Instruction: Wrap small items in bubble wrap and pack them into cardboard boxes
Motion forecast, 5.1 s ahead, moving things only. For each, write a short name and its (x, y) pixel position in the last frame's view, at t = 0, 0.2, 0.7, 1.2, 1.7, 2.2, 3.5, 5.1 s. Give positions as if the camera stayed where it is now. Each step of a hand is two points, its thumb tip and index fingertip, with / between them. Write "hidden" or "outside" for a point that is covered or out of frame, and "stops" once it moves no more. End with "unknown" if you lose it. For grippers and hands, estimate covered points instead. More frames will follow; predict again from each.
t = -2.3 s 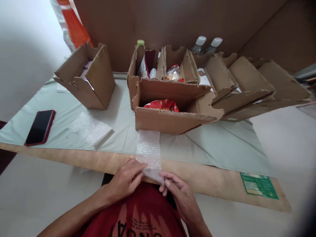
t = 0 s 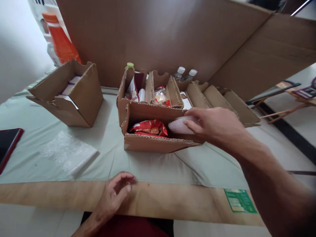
bubble wrap sheet: (182, 126) (172, 132) (177, 131) (177, 131) (183, 130) (195, 132) (96, 109) (106, 78)
cardboard box with red snack bags: (160, 130) (160, 130) (160, 130) (159, 130) (155, 128) (174, 130) (82, 136) (100, 97)
cardboard box with white and purple packs: (70, 94) (70, 94) (70, 94) (70, 94) (70, 94) (70, 94) (70, 94) (58, 118)
left hand: (130, 183)/(133, 179) (130, 188)/(136, 183) (125, 177)/(130, 168) (139, 153)/(130, 129) (128, 171)/(114, 134) (136, 165)/(120, 133) (92, 204)/(71, 181) (83, 135)/(83, 141)
right hand: (185, 123)/(189, 122) (175, 127)/(179, 130) (185, 122)/(185, 115) (178, 148)/(176, 144) (187, 163)/(182, 152) (192, 156)/(189, 147) (103, 137)/(106, 118) (117, 137)/(115, 134)

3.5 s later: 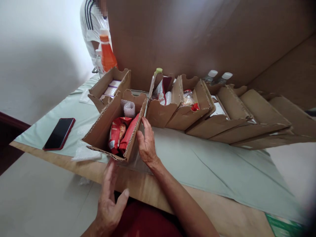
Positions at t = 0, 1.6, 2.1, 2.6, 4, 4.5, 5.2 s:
bubble wrap sheet: (129, 109) (138, 83) stops
cardboard box with red snack bags: (120, 128) (137, 98) stops
cardboard box with white and purple packs: (110, 88) (111, 112) (141, 126) (167, 137) (182, 137) stops
bubble wrap sheet: (86, 153) (86, 153) (86, 153) (86, 153) (140, 180) (159, 187) (155, 184)
left hand: (124, 186)/(110, 163) (124, 127)/(123, 133) unknown
right hand: (138, 131)/(139, 117) (144, 135)/(141, 131) (147, 142)/(144, 137) (201, 156)/(192, 143) (178, 184)/(176, 176) (152, 198)/(144, 190) (174, 186)/(175, 179)

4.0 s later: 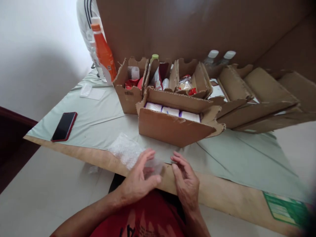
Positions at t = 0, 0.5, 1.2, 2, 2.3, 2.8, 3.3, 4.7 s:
cardboard box with white and purple packs: (177, 120) (177, 120) (177, 120) (177, 120) (177, 120) (177, 120) (177, 120) (202, 129)
bubble wrap sheet: (129, 153) (146, 159) (148, 163) (173, 110) (180, 106) (178, 111) (177, 112) (200, 124)
left hand: (157, 174)/(155, 151) (132, 154)/(137, 150) (125, 147)/(123, 141) (132, 101)/(130, 94) (147, 99)/(147, 101) (151, 105)/(148, 102) unknown
right hand: (174, 165)/(172, 159) (147, 176)/(139, 168) (172, 168)/(174, 162) (229, 105)/(232, 97) (207, 105)/(204, 102) (199, 116)/(208, 117) (193, 114)/(205, 119) unknown

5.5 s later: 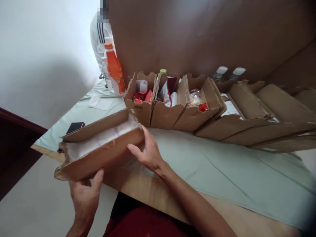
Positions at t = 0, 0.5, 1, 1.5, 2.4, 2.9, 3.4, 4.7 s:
cardboard box with white and purple packs: (101, 146) (97, 137) (119, 99) (108, 91) stops
bubble wrap sheet: (101, 139) (92, 131) (119, 88) (123, 88) stops
right hand: (129, 143)/(138, 122) (124, 144)/(124, 130) (128, 145)/(125, 141) (128, 145)/(125, 142) (174, 221)/(170, 217) outside unknown

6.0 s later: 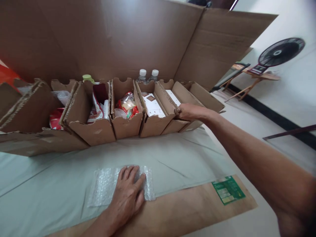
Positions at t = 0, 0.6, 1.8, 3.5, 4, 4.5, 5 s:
bubble wrap sheet: hidden (123, 184) outside (127, 173) stops
bubble wrap sheet: hidden hidden hidden hidden (154, 123) (114, 215) (113, 213)
left hand: (138, 189)/(146, 176) (111, 200)/(116, 173) outside (123, 187)/(129, 178) (122, 192)/(125, 177) (93, 213)/(106, 197) (103, 224)/(104, 209)

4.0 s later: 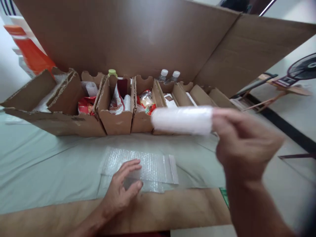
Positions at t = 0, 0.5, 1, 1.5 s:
bubble wrap sheet: (183, 120) (133, 196) (130, 196) outside
left hand: (138, 179)/(141, 167) (117, 190)/(125, 181) (123, 201)/(122, 191) (108, 229)/(119, 183)
right hand: (208, 117)/(203, 111) (155, 205)/(148, 205) (140, 214)/(149, 183) (146, 236)/outside

